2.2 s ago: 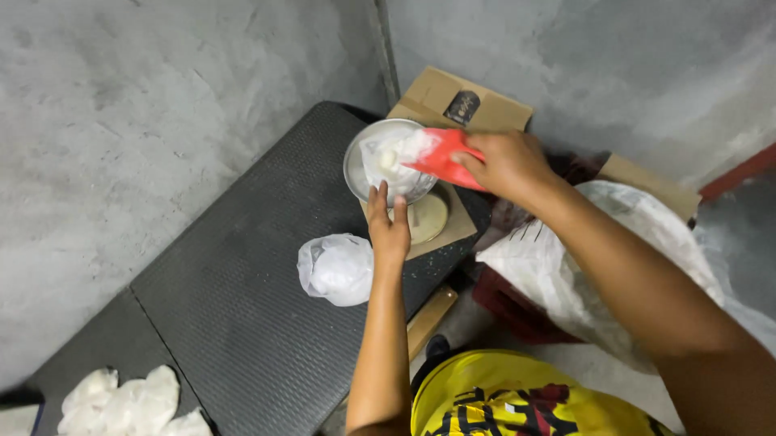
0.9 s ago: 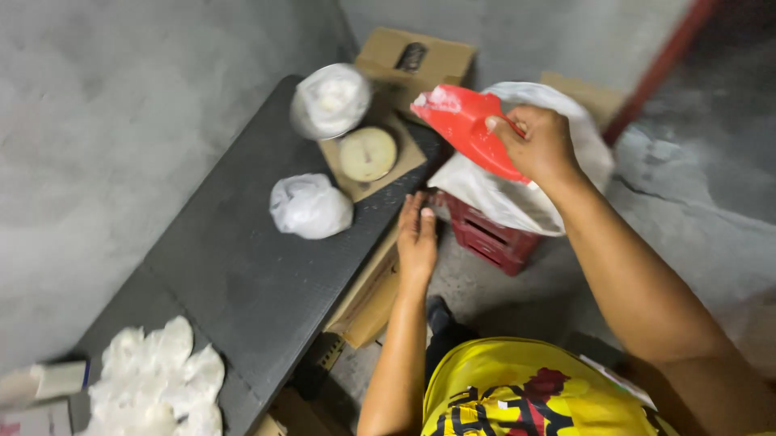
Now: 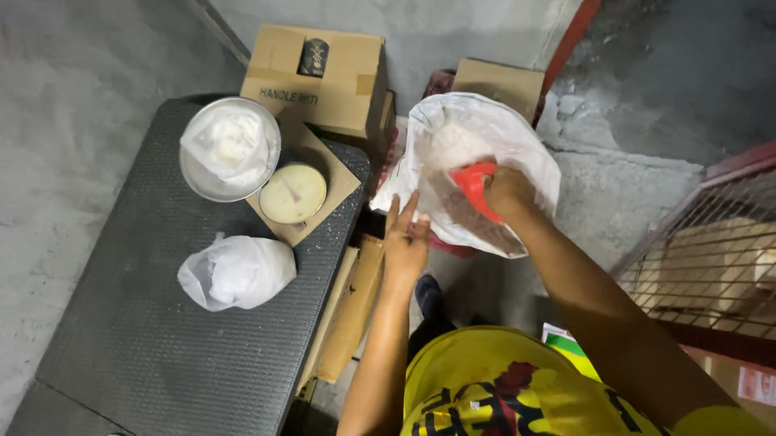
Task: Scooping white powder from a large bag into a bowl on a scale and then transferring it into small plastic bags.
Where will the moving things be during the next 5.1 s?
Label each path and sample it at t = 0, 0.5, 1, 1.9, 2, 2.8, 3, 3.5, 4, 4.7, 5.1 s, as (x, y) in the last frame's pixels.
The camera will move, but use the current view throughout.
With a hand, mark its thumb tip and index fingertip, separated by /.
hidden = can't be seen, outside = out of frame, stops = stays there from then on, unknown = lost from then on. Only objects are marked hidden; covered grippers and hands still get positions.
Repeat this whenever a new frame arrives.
red plastic scoop: (477, 188) (451, 187) (440, 182) (457, 191) (450, 192) (455, 195) (483, 193) (474, 165) (233, 211) (190, 215) (201, 210)
small plastic bag of white powder: (228, 145) (228, 145) (228, 145) (228, 145) (228, 145) (228, 145) (228, 145) (228, 145) (229, 199) (230, 190) (212, 194)
left hand: (426, 216)/(414, 193) (422, 217)/(416, 195) (406, 213)/(401, 199) (404, 208)/(403, 195) (405, 208)/(403, 195) (410, 212)/(402, 196) (426, 206)/(413, 188) (406, 212)/(381, 193) (242, 229)/(220, 217) (236, 214)/(226, 203) (235, 226)/(212, 209)
right hand: (485, 180)/(494, 180) (466, 182)/(474, 181) (445, 177)/(450, 175) (468, 200)/(482, 176) (460, 204)/(470, 195) (466, 203)/(477, 200) (498, 199)/(507, 190) (491, 157)/(499, 141) (268, 178)/(279, 158) (253, 179)/(258, 173) (263, 181)/(264, 157)

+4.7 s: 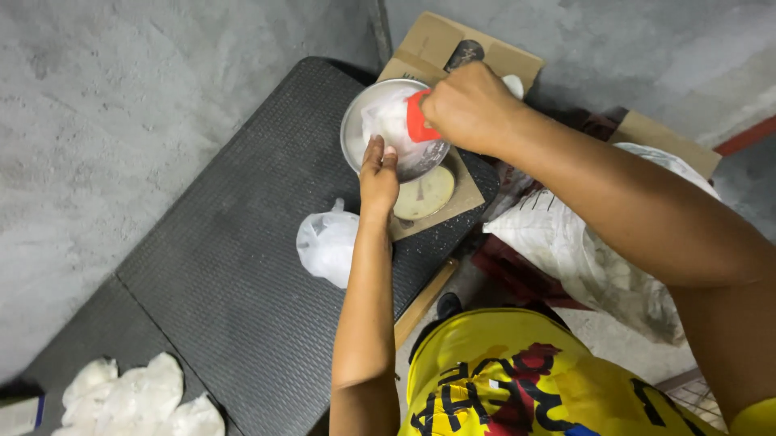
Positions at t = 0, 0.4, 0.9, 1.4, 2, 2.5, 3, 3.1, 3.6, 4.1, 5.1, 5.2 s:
red plastic scoop: (421, 116) (461, 109) (640, 190) (633, 225) (652, 245) hidden hidden hidden hidden hidden hidden hidden
small plastic bag of white powder: (393, 125) (394, 118) (404, 99) (404, 99) (404, 99) (383, 145) (310, 231) (301, 283) (284, 410) (278, 420) (283, 415) (288, 417)
left hand: (390, 149)/(380, 137) (401, 155)/(383, 133) (564, 201)/(553, 171) (560, 231)/(545, 201) (421, 157)/(396, 120) (358, 161)/(359, 152) (253, 261)/(254, 255) (250, 313)/(248, 306) (268, 434)/(264, 431) outside outside/(245, 427) outside
right hand: (448, 116)/(455, 113) (473, 118)/(482, 96) (635, 208)/(634, 211) (620, 227)/(630, 212) (440, 137)/(443, 110) (399, 109)/(388, 113) (319, 160)/(307, 153) (299, 228)/(287, 229) (280, 373)/(270, 382) (289, 371)/(238, 380) (311, 403)/(287, 410) (297, 399)/(291, 402)

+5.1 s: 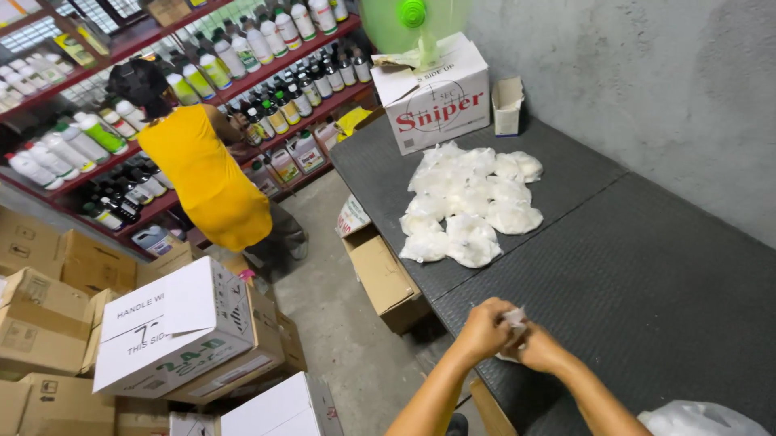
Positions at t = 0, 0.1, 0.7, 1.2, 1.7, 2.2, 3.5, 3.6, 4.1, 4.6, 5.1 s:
left hand: (504, 325)/(516, 311) (494, 329)/(502, 305) (515, 321)/(518, 316) (532, 360)/(519, 321) (510, 336)/(513, 333) (507, 324)/(513, 329) (521, 327)/(516, 333) (523, 328)/(516, 333) (517, 322)/(520, 328) (512, 323)/(513, 330) (512, 329)/(510, 329)
right hand: (506, 351)/(503, 325) (511, 336)/(508, 329) (525, 330)/(518, 295) (506, 330)/(500, 322) (500, 318)/(493, 313) (505, 313)/(497, 277) (525, 323)/(499, 301) (534, 329)/(537, 328) (515, 331)/(518, 318) (516, 341)/(510, 296) (533, 322)/(534, 335)

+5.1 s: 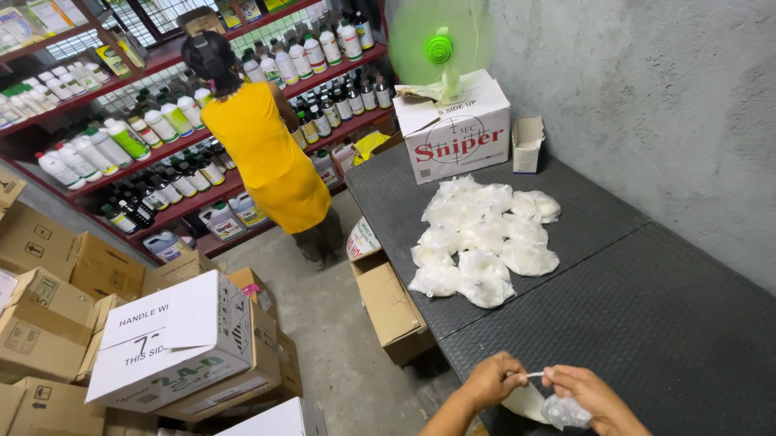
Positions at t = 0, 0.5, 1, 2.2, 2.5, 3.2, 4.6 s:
small plastic bag of white powder: (533, 402) (567, 333) (514, 375) (544, 385) (537, 386) (537, 393) (554, 358)
left hand: (525, 381)/(523, 381) (551, 325)/(551, 319) (504, 339)/(502, 338) (538, 372)/(544, 376) (536, 376)/(536, 375) (535, 371)/(536, 377) (556, 349)/(550, 344)
right hand: (548, 375)/(548, 390) (539, 383)/(516, 381) (527, 335)/(519, 340) (541, 384)/(540, 374) (541, 382)/(542, 380) (540, 378)/(542, 376) (562, 366)/(572, 355)

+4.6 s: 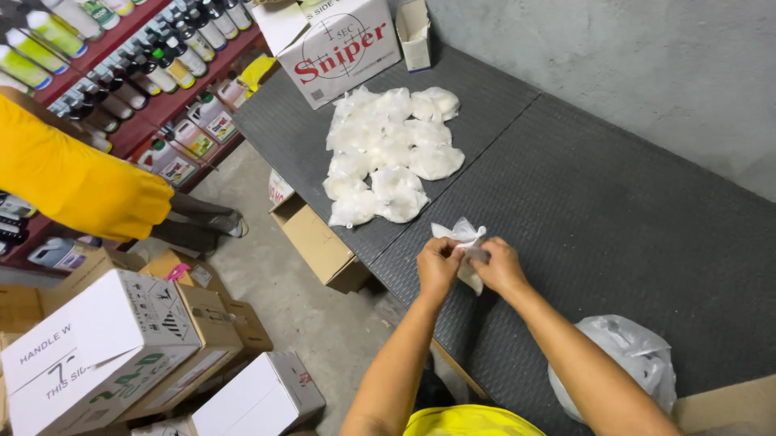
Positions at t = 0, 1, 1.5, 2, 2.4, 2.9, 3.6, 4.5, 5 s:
small plastic bag of white powder: (467, 254) (436, 181) (423, 164) (426, 154) (451, 162) stops
left hand: (461, 249)/(456, 246) (419, 204)/(430, 186) (409, 184)/(426, 170) (417, 180)/(420, 155) (427, 200)/(426, 175) (501, 291)/(514, 267) (614, 397)/(646, 381) (656, 423)/(698, 433) outside
right hand: (473, 260)/(480, 247) (434, 208)/(434, 183) (429, 182)/(433, 162) (423, 187)/(427, 155) (428, 212)/(434, 182) (502, 303)/(513, 274) (608, 398)/(637, 383) outside outside

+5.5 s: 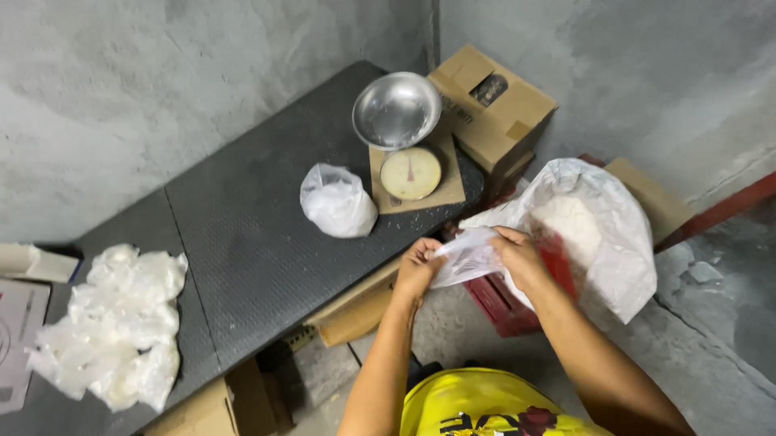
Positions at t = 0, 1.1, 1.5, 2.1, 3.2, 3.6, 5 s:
red plastic scoop: (555, 260) (555, 260) (555, 260) (555, 260) (555, 260) (555, 260) (533, 229)
empty clear plastic bag: (466, 256) (410, 141) (373, 111) (376, 123) (370, 126) (379, 120) (379, 120)
left hand: (448, 256)/(442, 252) (374, 155)/(374, 131) (332, 126)/(340, 109) (336, 121)/(343, 108) (354, 135)/(351, 123) (414, 156)/(415, 132) (496, 232)/(481, 235)
right hand: (486, 242)/(481, 235) (432, 149)/(426, 121) (397, 126)/(389, 102) (377, 134)/(403, 116) (386, 132)/(378, 121) (432, 177)/(431, 162) (553, 235)/(558, 216)

